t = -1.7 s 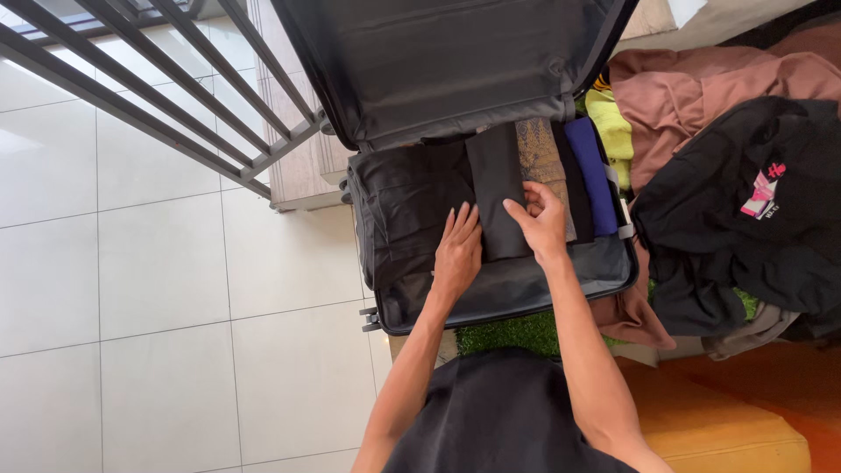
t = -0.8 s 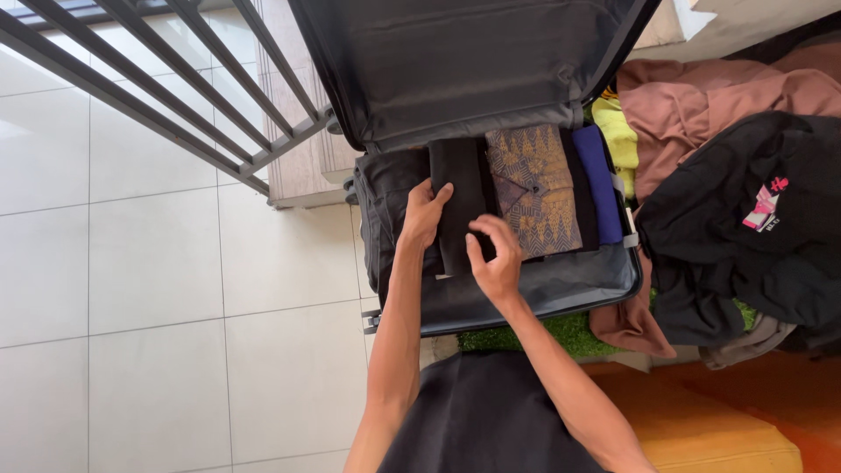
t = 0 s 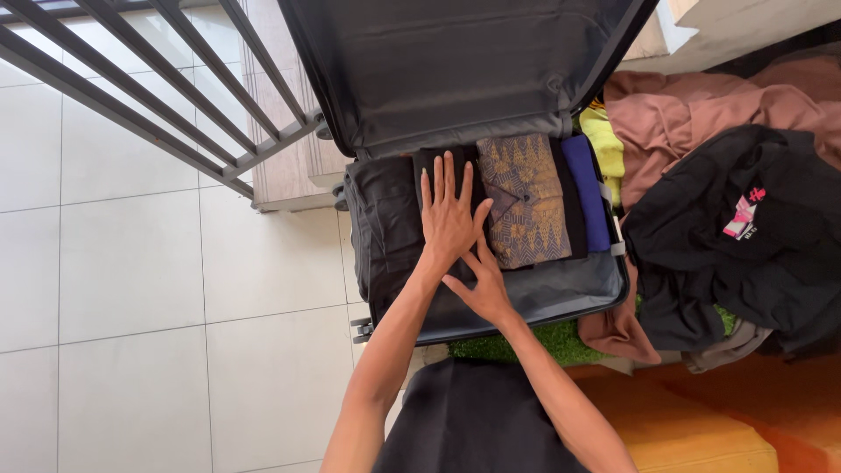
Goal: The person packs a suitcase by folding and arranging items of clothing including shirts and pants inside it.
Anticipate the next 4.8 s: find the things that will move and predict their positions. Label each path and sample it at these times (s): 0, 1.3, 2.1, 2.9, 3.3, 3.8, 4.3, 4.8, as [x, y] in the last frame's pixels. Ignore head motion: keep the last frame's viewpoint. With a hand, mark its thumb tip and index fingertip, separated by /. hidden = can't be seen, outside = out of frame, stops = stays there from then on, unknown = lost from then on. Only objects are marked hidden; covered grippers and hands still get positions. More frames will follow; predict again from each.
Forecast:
dark gray T-shirt: [418, 217] [481, 204] [480, 226] [443, 236] [447, 259] [494, 309] [599, 315] [735, 310]
left hand: [490, 200]/[467, 162] [502, 224]/[491, 205] [484, 230]/[482, 218] [447, 254]/[445, 247] [447, 267]/[428, 259] [417, 257]/[439, 245] [447, 283]/[464, 253] [524, 312]/[466, 277]
right hand: [444, 279]/[454, 244] [523, 210]/[524, 201] [494, 212]/[518, 191] [467, 224]/[477, 215] [451, 248]/[466, 225] [472, 300]/[459, 274] [550, 287]/[540, 243] [600, 303]/[590, 268]

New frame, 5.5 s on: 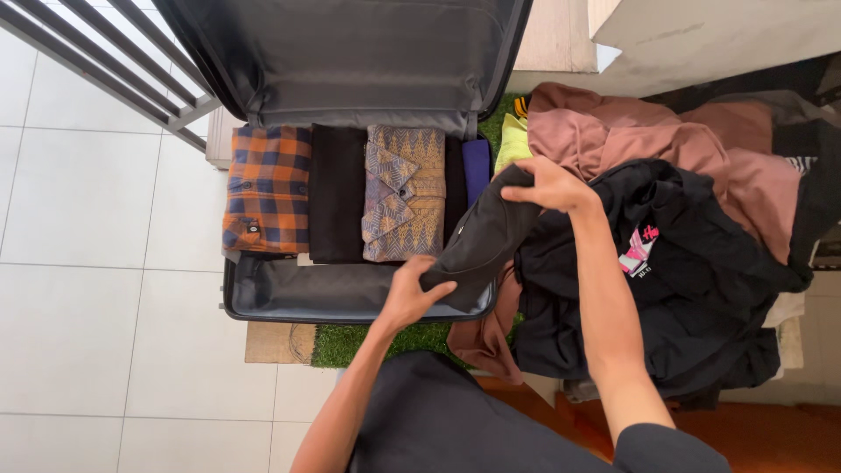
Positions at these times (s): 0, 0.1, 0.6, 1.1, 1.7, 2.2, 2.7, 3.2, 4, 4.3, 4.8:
dark gray T-shirt: [484, 234] [490, 230] [482, 193] [476, 187] [472, 182] [477, 179] [468, 188] stops
left hand: [452, 285]/[442, 265] [468, 281]/[466, 277] [474, 235]/[475, 245] [469, 245]/[461, 263] [481, 218]/[464, 189] [471, 228]/[464, 201] [438, 166]/[426, 143] [481, 146]/[478, 116] [489, 160]/[471, 126] [487, 160]/[479, 121] [432, 169]/[423, 139]
right hand: [505, 196]/[503, 184] [494, 183]/[497, 174] [463, 151]/[468, 148] [456, 149]/[460, 127] [447, 160]/[456, 126] [488, 157]/[500, 131] [453, 191]/[473, 162] [444, 205]/[473, 166] [440, 253]/[479, 200] [442, 254]/[488, 207] [443, 170]/[452, 141]

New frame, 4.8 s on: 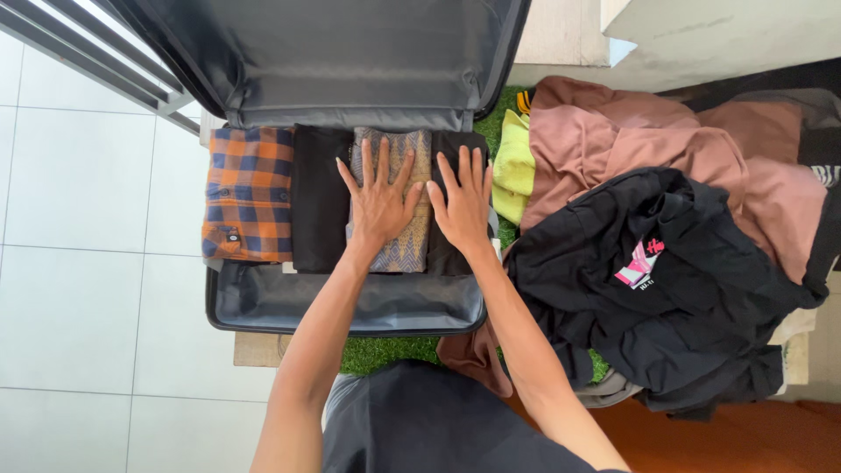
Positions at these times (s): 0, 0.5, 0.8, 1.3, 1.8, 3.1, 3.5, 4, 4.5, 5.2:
black T-shirt with pink print: [633, 276] [633, 276] [633, 276] [633, 276] [633, 276] [632, 311] [568, 319] [507, 349] [457, 424] [361, 398]
left hand: [419, 184]/[411, 150] [415, 188]/[406, 155] [415, 189]/[405, 156] [413, 189]/[402, 155] [413, 186]/[410, 159] [411, 184]/[410, 163] [510, 276]/[507, 251] [493, 286]/[501, 274] [403, 453]/[420, 456] [263, 441]/[225, 388]
right hand: [431, 185]/[442, 154] [427, 186]/[433, 157] [427, 188]/[432, 159] [428, 191]/[433, 166] [428, 228]/[439, 193] [751, 304]/[742, 316] [504, 338]/[504, 311] [400, 439]/[408, 392] [419, 408]/[418, 365] [375, 362]/[355, 355]

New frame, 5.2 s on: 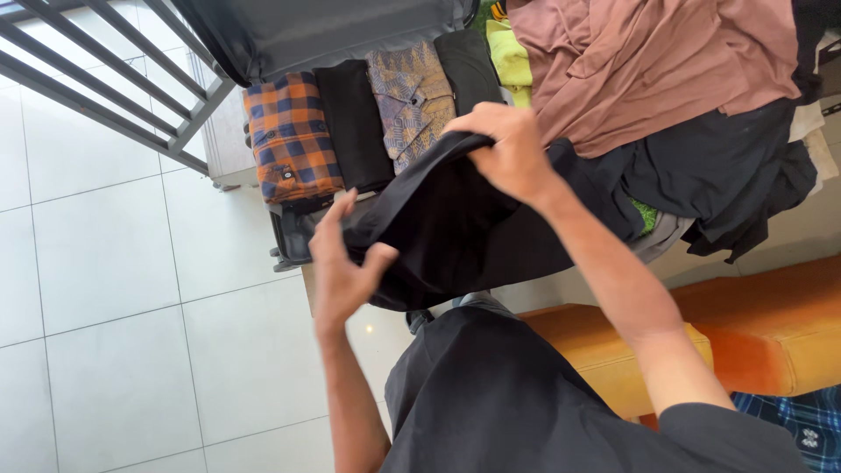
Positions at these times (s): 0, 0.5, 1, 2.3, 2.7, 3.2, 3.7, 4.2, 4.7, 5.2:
black T-shirt with pink print: [453, 223] [442, 247] [427, 255] [469, 249] [387, 273] [383, 276] [359, 274] [386, 263] [414, 175] [426, 174]
left hand: [392, 244]/[351, 198] [382, 199]/[382, 175] [305, 243]/[287, 225] [278, 295]/[267, 282] [240, 271]/[230, 259] [239, 251]/[233, 252] [206, 246]/[203, 239] [111, 263]/[103, 258] [175, 108]/[175, 77] [237, 107]/[224, 80]
right hand: [464, 146]/[449, 130] [439, 225]/[437, 189] [556, 204]/[554, 192] [658, 173]/[665, 157] [619, 158]/[616, 158] [506, 238]/[521, 212] [485, 265]/[480, 250] [623, 178]/[627, 192] [619, 62]/[625, 52] [592, 80]/[592, 76]

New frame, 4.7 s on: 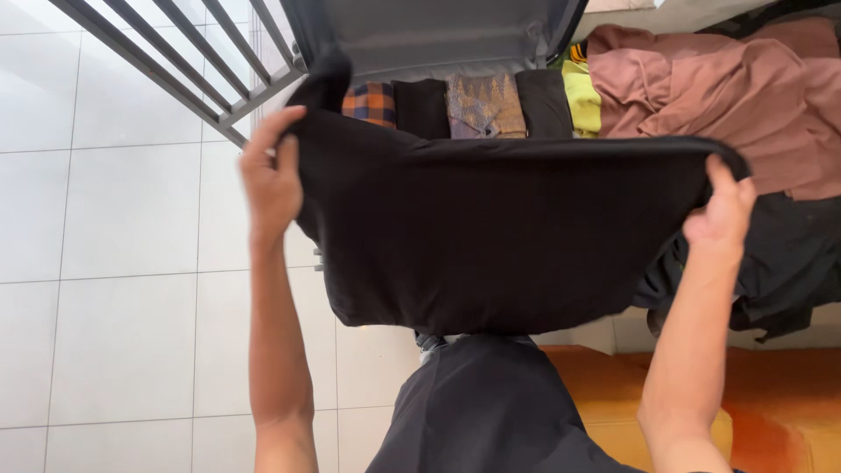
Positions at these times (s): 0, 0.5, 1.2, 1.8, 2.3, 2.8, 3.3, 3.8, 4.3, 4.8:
black T-shirt with pink print: [486, 230] [490, 212] [482, 106] [494, 101] [488, 161] [475, 157] [478, 156] [481, 164] [487, 158] [483, 148]
left hand: [289, 138]/[298, 112] [329, 130]/[323, 103] outside outside [352, 47]/[339, 46] [343, 11]/outside [338, 25]/[334, 29] [306, 175]/[304, 182] [332, 216]/[316, 215] [336, 241]/[337, 253]
right hand: [712, 159]/[719, 150] [673, 163]/[673, 159] [768, 32]/[762, 31] [743, 8]/[737, 5] [645, 75]/[647, 78] [639, 79]/[642, 82] [638, 95]/[652, 81] [654, 156]/[666, 149] [662, 203]/[666, 200] [613, 248]/[587, 267]

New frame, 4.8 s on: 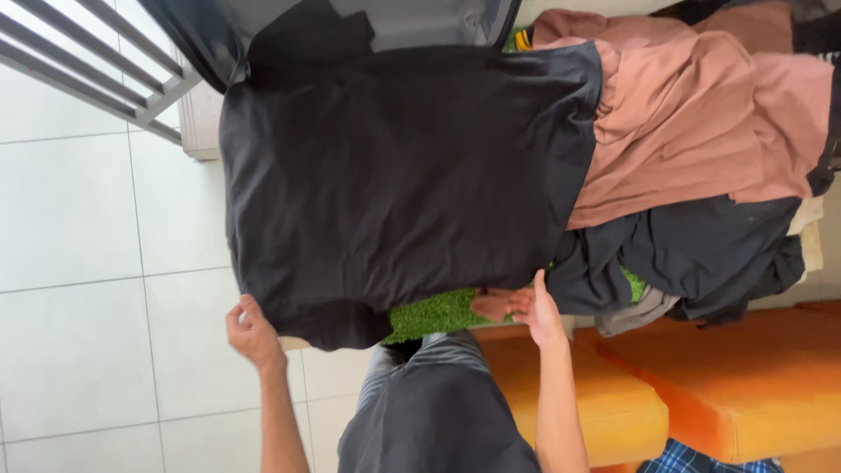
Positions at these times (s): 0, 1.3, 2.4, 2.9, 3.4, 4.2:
black T-shirt with pink print: [401, 177] [399, 198] [420, 204] [412, 204] [416, 202] [411, 181]
left hand: [246, 297]/[251, 304] [268, 341]/[282, 332] [258, 357]/[273, 342] [312, 373]/[309, 362] [289, 380]/[291, 364] [234, 295]/[246, 287]
right hand: [542, 272]/[518, 290] [526, 271]/[504, 278] [617, 257]/[615, 254] [598, 256]/[584, 256] [609, 266]/[602, 275] [639, 222]/[630, 233]

